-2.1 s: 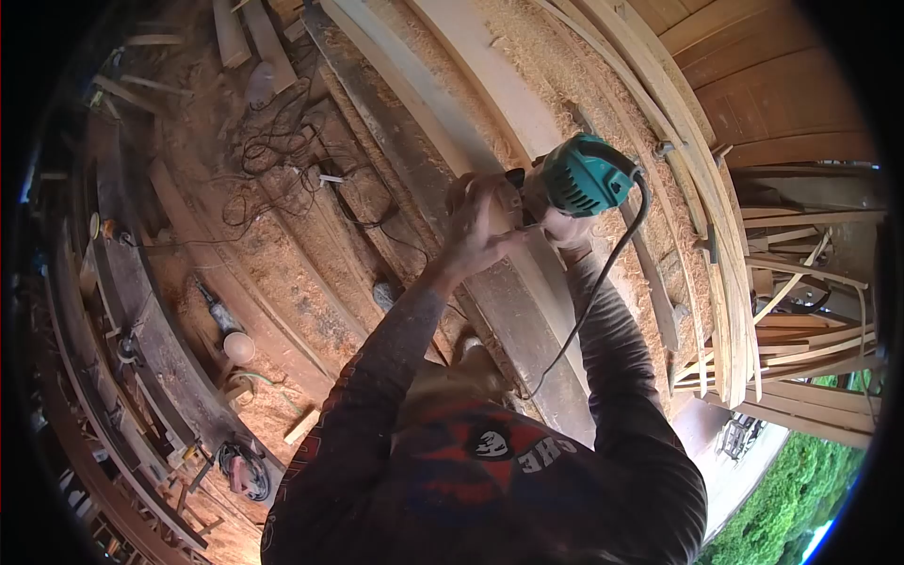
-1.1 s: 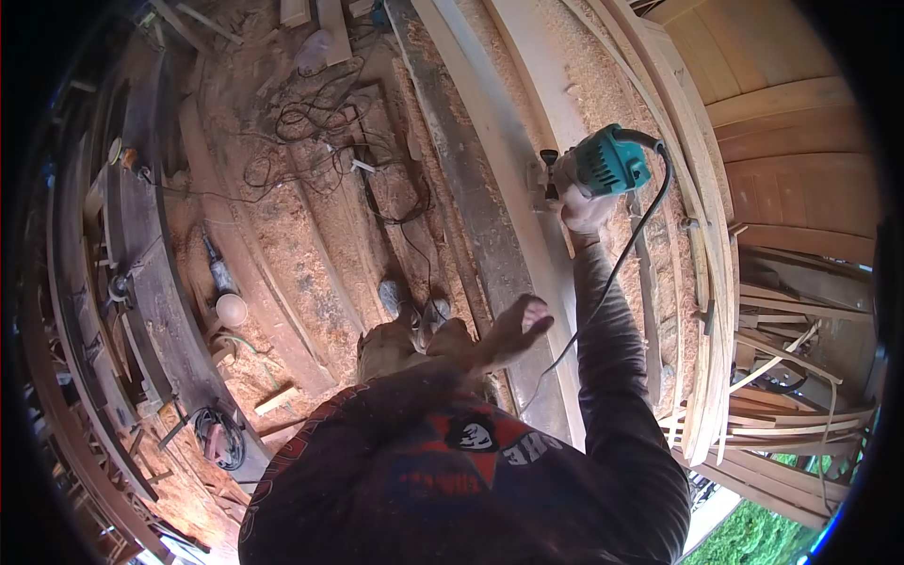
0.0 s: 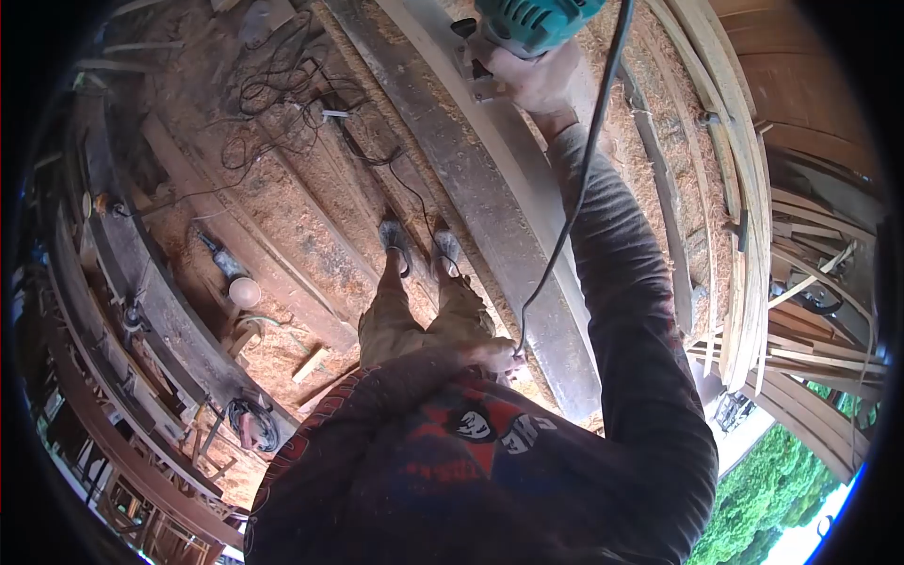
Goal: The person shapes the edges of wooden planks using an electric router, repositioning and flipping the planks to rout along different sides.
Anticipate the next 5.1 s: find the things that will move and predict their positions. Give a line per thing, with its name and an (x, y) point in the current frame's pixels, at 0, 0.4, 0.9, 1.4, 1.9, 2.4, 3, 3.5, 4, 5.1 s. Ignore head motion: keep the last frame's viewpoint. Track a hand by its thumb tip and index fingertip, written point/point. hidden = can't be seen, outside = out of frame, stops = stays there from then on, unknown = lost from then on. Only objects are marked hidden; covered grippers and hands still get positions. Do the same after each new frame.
teal electric router: (525, 25) (518, 4) outside outside outside hidden hidden hidden hidden hidden
black power cord: (565, 233) (469, 102) outside stops
left hand: (525, 363)/(514, 369) (359, 184)/(370, 190) (472, 165)/(446, 138) (503, 93)/(449, 51) outside outside outside outside outside outside
right hand: (474, 47)/(491, 24) (471, 33)/(481, 10) outside outside outside unknown

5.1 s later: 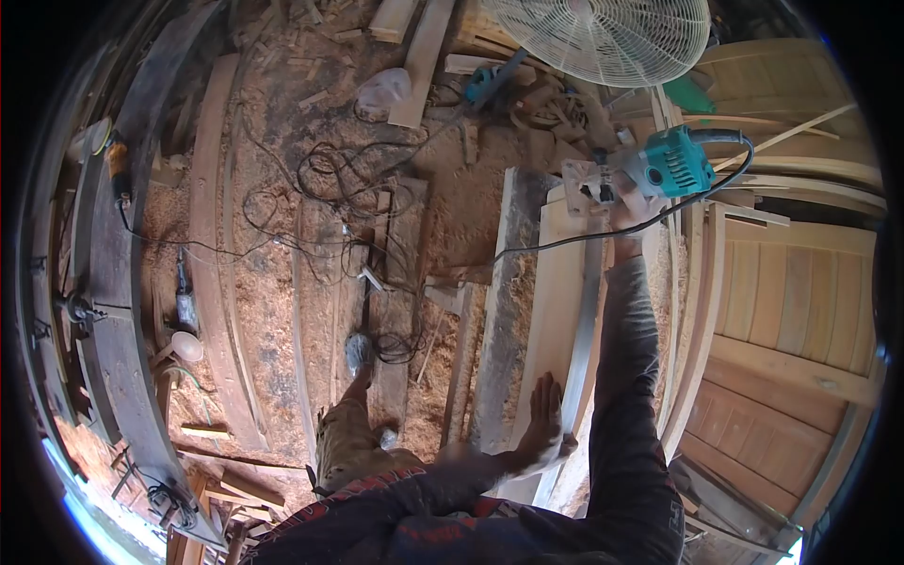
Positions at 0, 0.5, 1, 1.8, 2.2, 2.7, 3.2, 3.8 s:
teal electric router: (655, 167) (655, 171) (660, 198) (653, 304) (648, 352) (640, 390) (624, 450) (590, 500)
black power cord: (572, 240) (572, 240) (572, 240) (572, 240) (572, 240) (560, 405) (502, 535) outside
left hand: (570, 434)/(555, 384) (569, 432)/(554, 384) (569, 433)/(552, 385) (533, 404)/(503, 362) (497, 392)/(482, 349) (490, 379)/(503, 365) (424, 511)/(422, 505) outside
right hand: (615, 175)/(620, 168) (616, 180)/(620, 172) (617, 208)/(626, 187) (609, 307)/(620, 288) (600, 353)/(608, 340) (591, 395)/(610, 373) (575, 448)/(596, 438) (551, 503)/(576, 489)

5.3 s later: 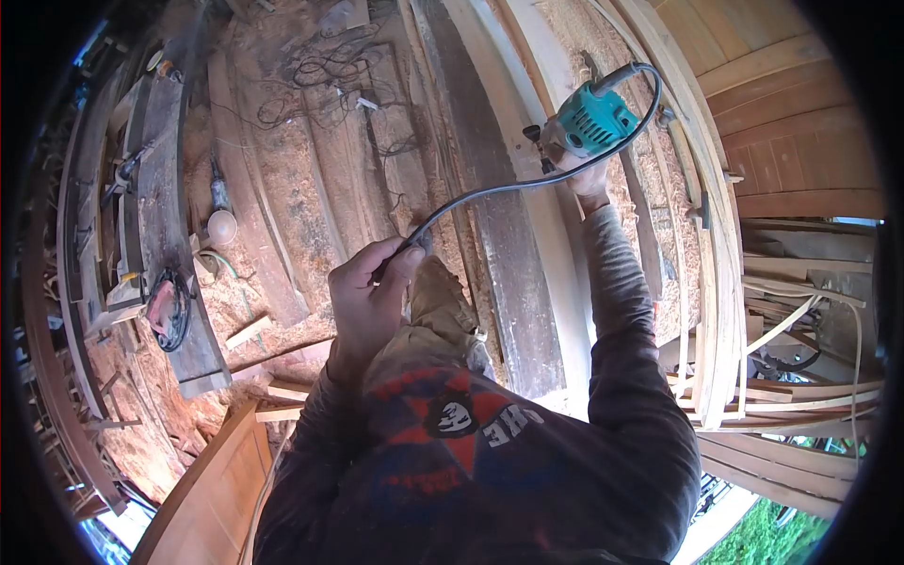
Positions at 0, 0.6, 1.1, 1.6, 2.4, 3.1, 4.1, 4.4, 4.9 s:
teal electric router: (586, 124) (619, 217) (632, 326) (633, 416) (623, 477) (622, 439) (625, 514) (618, 505) (628, 471)
black power cord: (487, 191) (542, 337) (589, 436) (602, 481) (601, 518) (593, 482) (604, 527) (603, 520) (576, 510)
left hand: (413, 251)/(410, 241) (466, 344)/(462, 335) (524, 416)/(521, 404) (555, 458)/(551, 448) (572, 498)/(569, 490) (552, 469)/(549, 457) (574, 513)/(574, 505) (577, 510)/(575, 502) (543, 505)/(538, 496)
right hand: (548, 148)/(561, 126) (572, 244)/(583, 219) (589, 351)/(608, 314) (597, 431)/(609, 412) (609, 455)/(612, 453) (593, 437)/(602, 416) (615, 504)/(617, 488) (626, 491)/(615, 480) (625, 452)/(620, 449)

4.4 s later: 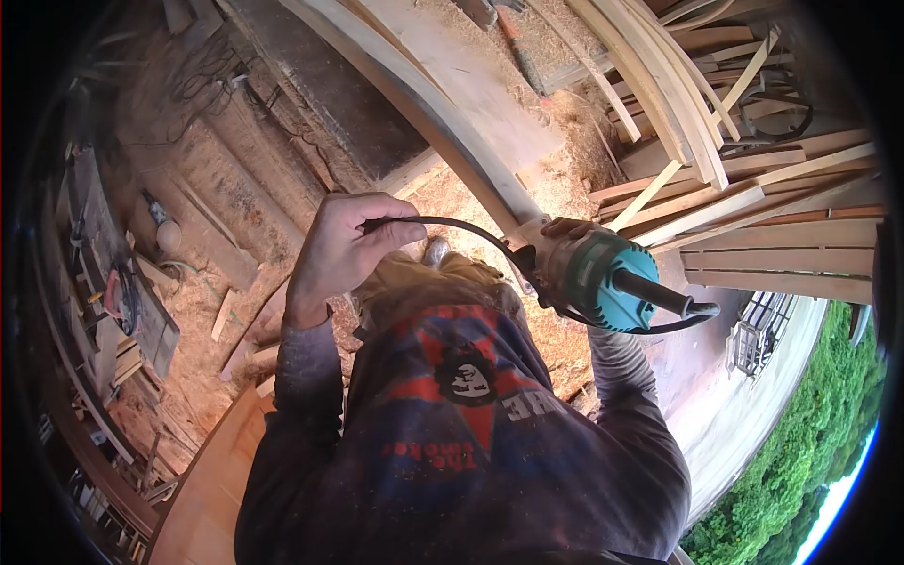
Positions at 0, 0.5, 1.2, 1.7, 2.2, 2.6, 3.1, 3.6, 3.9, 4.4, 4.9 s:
teal electric router: (593, 277) (562, 198) outside (452, 47) (584, 258) (595, 338) (541, 349) (342, 229) (285, 160) (226, 172) (335, 122)
black power cord: (469, 227) (463, 210) (429, 83) (442, 129) (489, 275) (498, 334) (435, 248) (437, 212) (391, 162) stops
left hand: (417, 233)/(414, 224) (349, 241)/(345, 233) (230, 147)/(241, 138) (263, 155)/(273, 148) (399, 288)/(400, 270) (443, 306)/(427, 294) (494, 365)/(519, 333) (282, 251)/(275, 214) (207, 187)/(194, 156) (194, 162)/(196, 142) outside
right hand: (593, 249)/(557, 229) (536, 171)/(518, 163) (323, 27)/(333, 9) (412, 104)/(409, 75) (567, 222)/(547, 212) (574, 338)/(586, 300) (529, 371)/(545, 316) (360, 288)/(371, 216) (282, 203)/(304, 163) (253, 216)/(269, 159) (314, 148)/(349, 135)

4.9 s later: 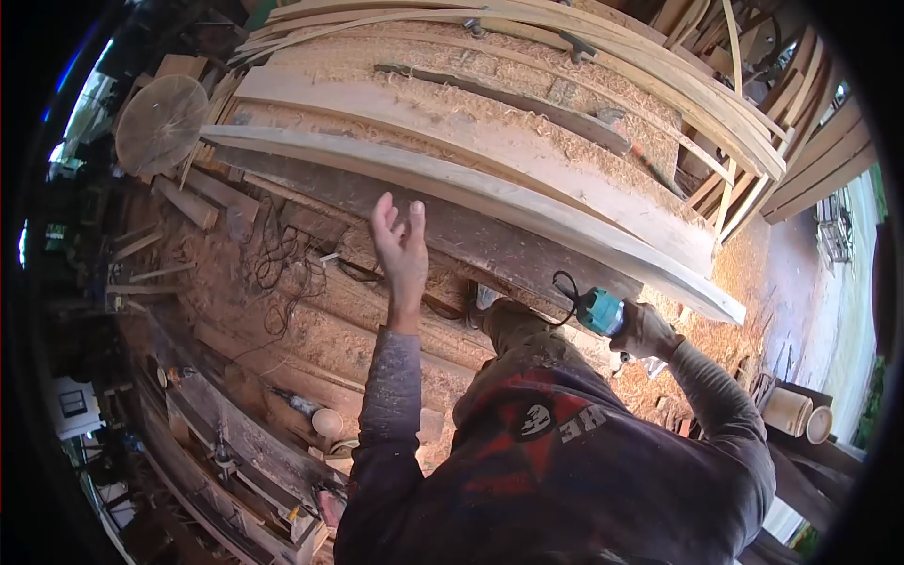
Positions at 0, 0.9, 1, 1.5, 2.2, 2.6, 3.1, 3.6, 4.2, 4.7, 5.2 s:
teal electric router: (607, 314) (534, 262) (534, 264) (538, 262) (533, 260) (531, 259) (533, 260) (533, 259) (545, 266) stops
long pale wooden plank: (473, 191) (476, 195) (465, 190) (443, 168) (492, 178) (493, 175) (481, 174) (487, 185) (499, 203) (487, 215) (422, 160)
left hand: (424, 207)/(392, 195) (412, 179)/(414, 157) (410, 181)/(413, 157) (392, 164)/(381, 138) (416, 135)/(410, 119) (417, 133)/(415, 117) (349, 136)/(343, 112) (326, 130)/(324, 106) (325, 140)/(322, 105) (322, 145)/(318, 109) (318, 138)/(320, 111)
right hand: (611, 344)/(623, 320) (549, 267)/(552, 237) (547, 272)/(548, 242) (535, 268)/(554, 235) (547, 272)/(560, 243) (547, 271)/(557, 238) (547, 267)/(555, 242) (544, 270)/(557, 241) (673, 262)/(694, 265) (702, 287)/(697, 280) (666, 230)/(649, 237)

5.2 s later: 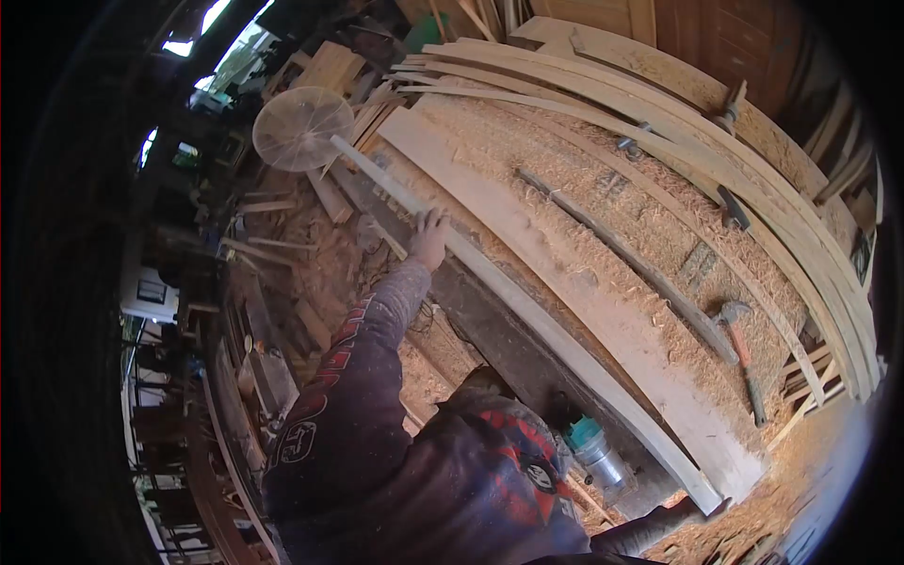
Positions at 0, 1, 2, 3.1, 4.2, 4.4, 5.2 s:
long pale wooden plank: (530, 314) (462, 319) (372, 362) (331, 286) (295, 203) (295, 201) (305, 194)
left hand: (439, 244)/(447, 216) (410, 284)/(454, 268) (338, 357)/(366, 346) (311, 278)/(329, 273) (298, 218)/(304, 220) (303, 246)/(307, 251) (301, 259)/(300, 265)
right hand: (721, 457)/(703, 456) (585, 349)/(580, 362) (437, 338)/(444, 346) (352, 250)/(361, 257) (315, 241)/(322, 249) (311, 225)/(315, 231) (326, 208)/(327, 212)

